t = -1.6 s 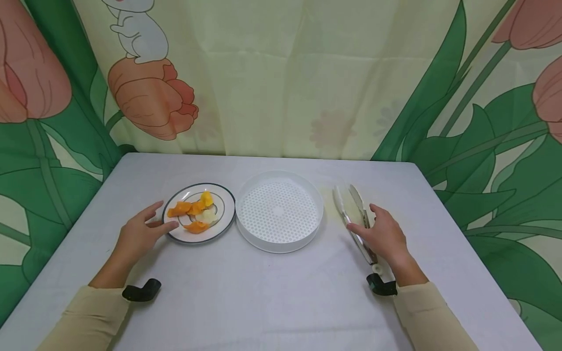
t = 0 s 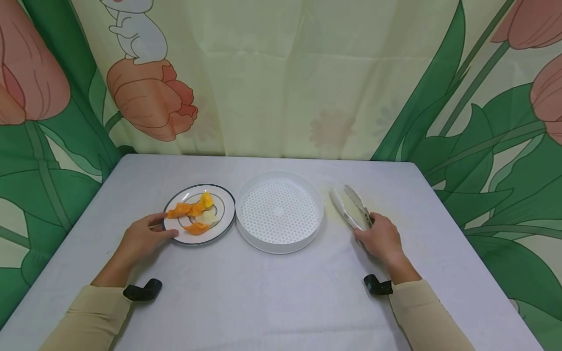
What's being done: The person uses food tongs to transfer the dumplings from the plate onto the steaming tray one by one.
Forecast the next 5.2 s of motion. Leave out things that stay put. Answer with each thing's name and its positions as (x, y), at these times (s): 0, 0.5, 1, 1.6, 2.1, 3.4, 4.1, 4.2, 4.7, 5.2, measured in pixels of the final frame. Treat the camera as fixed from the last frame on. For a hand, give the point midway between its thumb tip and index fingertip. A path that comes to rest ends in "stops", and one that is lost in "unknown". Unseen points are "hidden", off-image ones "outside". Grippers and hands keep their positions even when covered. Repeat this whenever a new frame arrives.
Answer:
metal food tongs: (357, 216) (357, 206) (347, 201) (294, 209) (250, 221) (228, 225) (237, 209) (243, 206) (275, 197) (291, 193)
orange dumpling piece: (198, 229) (198, 229) (198, 229) (198, 229) (198, 229) (195, 230) (199, 208) (205, 204) (234, 188) (255, 184)
right hand: (369, 223) (368, 213) (357, 209) (311, 215) (271, 225) (245, 228) (260, 215) (265, 213) (291, 204) (307, 200)

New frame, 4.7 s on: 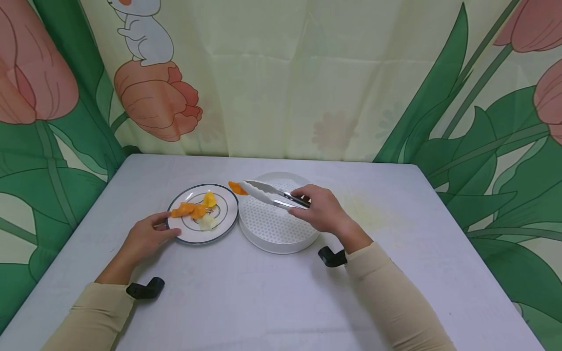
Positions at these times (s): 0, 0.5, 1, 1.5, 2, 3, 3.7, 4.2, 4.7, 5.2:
metal food tongs: (278, 197) (293, 194) (304, 193) (307, 192) (304, 190) (245, 215) (234, 222) stops
orange dumpling piece: (237, 188) (258, 184) (273, 183) (279, 184) stops
right hand: (294, 204) (309, 201) (319, 198) (323, 198) (320, 197) (265, 221) (252, 228) (249, 226) (249, 229) (253, 226)

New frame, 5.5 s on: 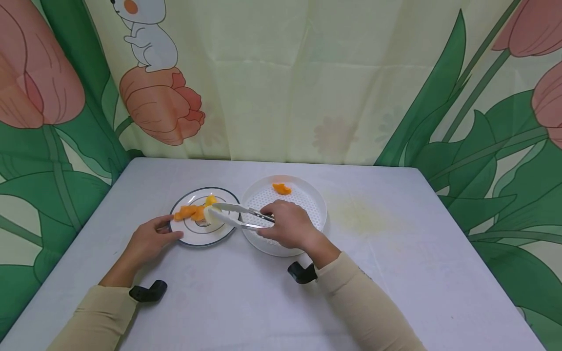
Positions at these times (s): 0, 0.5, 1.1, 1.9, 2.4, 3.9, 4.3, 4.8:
metal food tongs: (242, 216) (268, 203) (292, 199) (290, 198) (279, 199) (241, 209) (237, 208) (234, 207)
pale white dumpling piece: (212, 214) (236, 197) (262, 193) stops
right hand: (261, 223) (286, 211) (306, 208) (306, 206) (296, 206) (260, 213) (255, 211) (252, 211)

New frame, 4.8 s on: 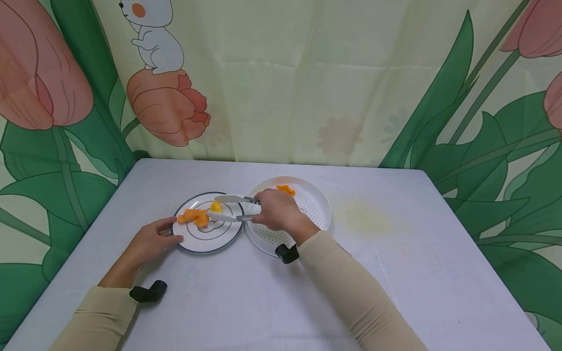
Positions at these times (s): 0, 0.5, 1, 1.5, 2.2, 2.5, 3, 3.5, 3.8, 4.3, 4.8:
metal food tongs: (238, 209) (238, 209) (241, 206) (263, 203) (297, 203) (306, 202) (307, 200) (304, 200) (295, 201) (261, 212) (236, 221)
yellow dumpling piece: (216, 207) (216, 207) (215, 203) (232, 194) (268, 194) (279, 191) stops
right hand: (256, 213) (256, 214) (260, 213) (283, 209) (318, 211) (326, 209) (326, 206) (323, 207) (315, 209) (280, 218) (256, 224)

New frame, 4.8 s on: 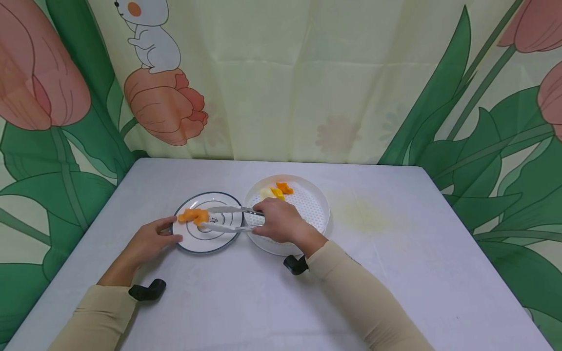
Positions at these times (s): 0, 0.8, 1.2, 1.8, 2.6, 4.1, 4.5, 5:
metal food tongs: (235, 219) (228, 219) (234, 214) (265, 199) (287, 201) (251, 208) (233, 211) (222, 212)
orange dumpling piece: (201, 217) (202, 216) (205, 211) (231, 192) (257, 194) (255, 204) stops
right hand: (255, 221) (247, 221) (255, 218) (285, 206) (305, 207) (270, 212) (252, 213) (242, 213)

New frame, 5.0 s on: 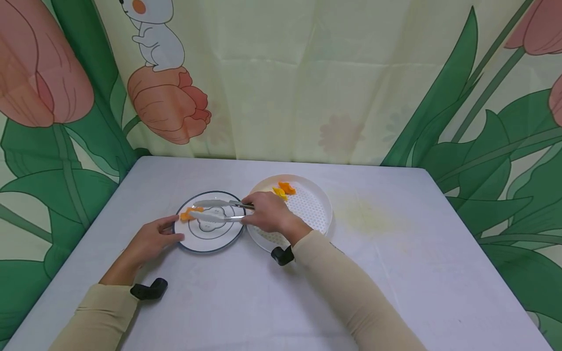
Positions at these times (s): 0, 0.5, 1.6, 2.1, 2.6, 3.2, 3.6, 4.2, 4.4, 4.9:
metal food tongs: (224, 212) (220, 212) (251, 201) (293, 200) (322, 202) (322, 203) (321, 199) (305, 204) (293, 213) (266, 231)
orange dumpling piece: (190, 213) (190, 213) (215, 195) (259, 189) (287, 191) (291, 194) stops
right hand: (243, 213) (238, 213) (272, 208) (316, 208) (342, 212) (341, 212) (341, 208) (324, 215) (312, 224) (284, 243)

